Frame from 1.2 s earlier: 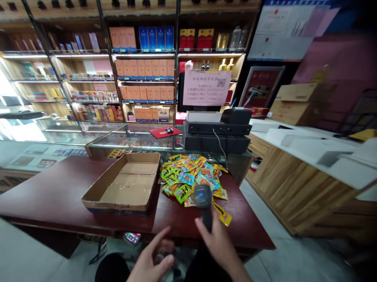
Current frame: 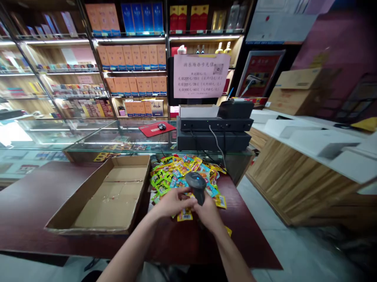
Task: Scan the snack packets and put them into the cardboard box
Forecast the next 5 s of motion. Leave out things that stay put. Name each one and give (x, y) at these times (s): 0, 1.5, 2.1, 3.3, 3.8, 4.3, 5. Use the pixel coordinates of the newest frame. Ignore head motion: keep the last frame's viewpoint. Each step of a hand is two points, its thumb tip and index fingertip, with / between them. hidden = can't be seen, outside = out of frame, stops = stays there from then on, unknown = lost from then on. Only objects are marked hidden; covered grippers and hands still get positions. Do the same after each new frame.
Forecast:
gray barcode scanner: (197, 186) (185, 207) (181, 165) (178, 164) (186, 162) (196, 158) (200, 157)
small yellow mini-sausage packet: hidden (173, 190) (164, 159) (157, 160) (121, 174) (128, 191) (128, 191)
left hand: (194, 197)/(195, 191) (170, 193)/(169, 187) (162, 161)/(161, 156) (157, 161)/(155, 156) (118, 169)/(116, 165) (178, 168)/(175, 164) (179, 175)/(179, 165)
right hand: (190, 199)/(191, 192) (180, 219)/(183, 209) (175, 174)/(179, 178) (174, 174)/(175, 172) (179, 171)/(180, 170) (193, 168)/(191, 165) (197, 166)/(194, 162)

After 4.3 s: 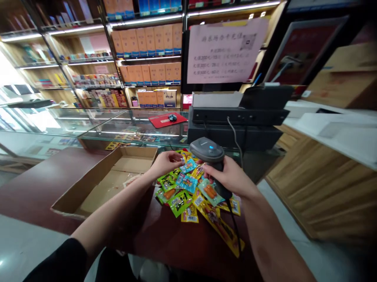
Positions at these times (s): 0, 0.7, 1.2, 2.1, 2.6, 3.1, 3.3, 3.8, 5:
gray barcode scanner: (209, 154) (213, 153) (193, 162) (186, 166) (186, 166) (183, 168) (183, 167) (205, 156) (193, 165)
blue mini-sausage packet: (188, 166) (189, 166) (173, 158) (168, 149) (168, 148) (134, 152) (125, 176) stops
blue mini-sausage packet: (187, 183) (187, 183) (187, 183) (187, 183) (187, 183) (187, 183) (187, 183) (187, 183) (170, 157)
left hand: (186, 164)/(183, 159) (187, 171)/(188, 160) (176, 159)/(170, 157) (168, 148)/(165, 148) (168, 148)/(166, 146) (127, 153)/(128, 151) (113, 157)/(113, 154) (173, 160)/(172, 157) (172, 155)/(166, 153)
right hand: (203, 166)/(201, 163) (208, 164)/(206, 159) (190, 173)/(189, 171) (181, 176)/(183, 177) (181, 176)/(185, 176) (177, 179)/(182, 178) (177, 178)/(181, 178) (198, 165)/(200, 164) (189, 175)/(188, 172)

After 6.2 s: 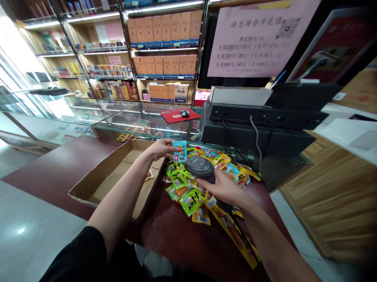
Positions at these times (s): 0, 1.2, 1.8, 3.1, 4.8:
gray barcode scanner: (201, 170) (221, 161) (226, 160) (208, 165) (205, 167)
blue mini-sausage packet: (180, 151) (132, 171) stops
green snack packet: hidden hidden (175, 164) (182, 150) (122, 169)
left hand: (181, 151)/(179, 147) (189, 158)/(184, 156) (192, 176)/(191, 168) (185, 149)/(182, 147) (139, 149)/(138, 145)
right hand: (196, 180)/(197, 177) (213, 172)/(212, 165) (219, 170)/(219, 164) (204, 175)/(202, 174) (199, 178)/(200, 176)

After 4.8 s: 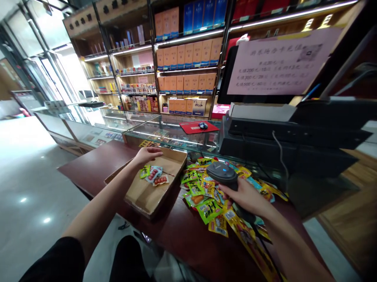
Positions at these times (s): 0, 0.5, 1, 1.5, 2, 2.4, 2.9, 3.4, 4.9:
gray barcode scanner: (224, 175) (247, 169) (241, 171) (237, 171) (236, 172) (239, 171) (239, 171) (237, 172) (253, 167)
long yellow sausage packet: hidden hidden (208, 171) (207, 171) (209, 163) (211, 166) (211, 165) (192, 154) (149, 169)
left hand: (164, 154)/(163, 151) (209, 163)/(206, 159) (203, 174)/(206, 167) (205, 169)/(207, 168) (213, 162)/(212, 159) (216, 168)/(215, 164) (215, 167)/(214, 164) (197, 152)/(194, 149) (213, 181)/(213, 179)
right hand: (218, 185)/(219, 185) (240, 178)/(240, 177) (235, 180)/(235, 179) (231, 180)/(232, 180) (229, 181)/(228, 182) (232, 179)/(236, 185) (232, 178)/(234, 182) (229, 180)/(230, 182) (244, 175)/(242, 172)

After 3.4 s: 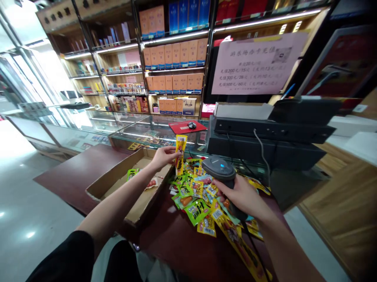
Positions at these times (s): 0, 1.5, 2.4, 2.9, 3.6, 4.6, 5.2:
gray barcode scanner: (220, 172) (235, 166) (228, 168) (219, 173) (218, 173) (214, 174) (231, 167)
long yellow sausage packet: (180, 154) (136, 173) stops
yellow snack packet: hidden hidden (194, 171) (192, 164) (192, 160) (145, 155) (130, 171)
left hand: (182, 154)/(180, 150) (200, 181)/(200, 179) (197, 174)/(193, 171) (193, 162)/(187, 160) (192, 158)/(187, 156) (143, 151)/(140, 151) (178, 154)/(174, 155)
right hand: (212, 180)/(214, 182) (226, 174)/(225, 171) (221, 177)/(219, 172) (214, 182)/(210, 174) (213, 181)/(210, 173) (208, 184)/(208, 176) (223, 177)/(223, 170)

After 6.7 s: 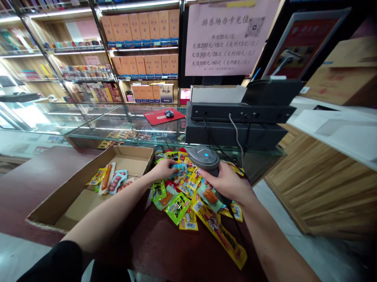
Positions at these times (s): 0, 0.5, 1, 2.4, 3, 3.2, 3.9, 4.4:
gray barcode scanner: (206, 161) (194, 168) (192, 170) (192, 168) (216, 158) (218, 157) (218, 158) (210, 160)
blue mini-sausage packet: (180, 168) (167, 153) (166, 153) (134, 164) stops
long yellow snack packet: hidden hidden hidden hidden (195, 177) (195, 177) (196, 175) (184, 173)
left hand: (177, 170)/(181, 168) (168, 156)/(166, 152) (165, 157)/(164, 152) (115, 159)/(116, 154) (189, 169)/(187, 166) (191, 178)/(188, 174) (197, 180)/(195, 170) (184, 178)/(181, 176)
right hand: (200, 170)/(198, 162) (190, 179)/(186, 168) (188, 180)/(184, 170) (188, 180)/(189, 178) (208, 168)/(209, 167) (210, 167)/(212, 168) (210, 168)/(212, 169) (205, 171)/(205, 166)

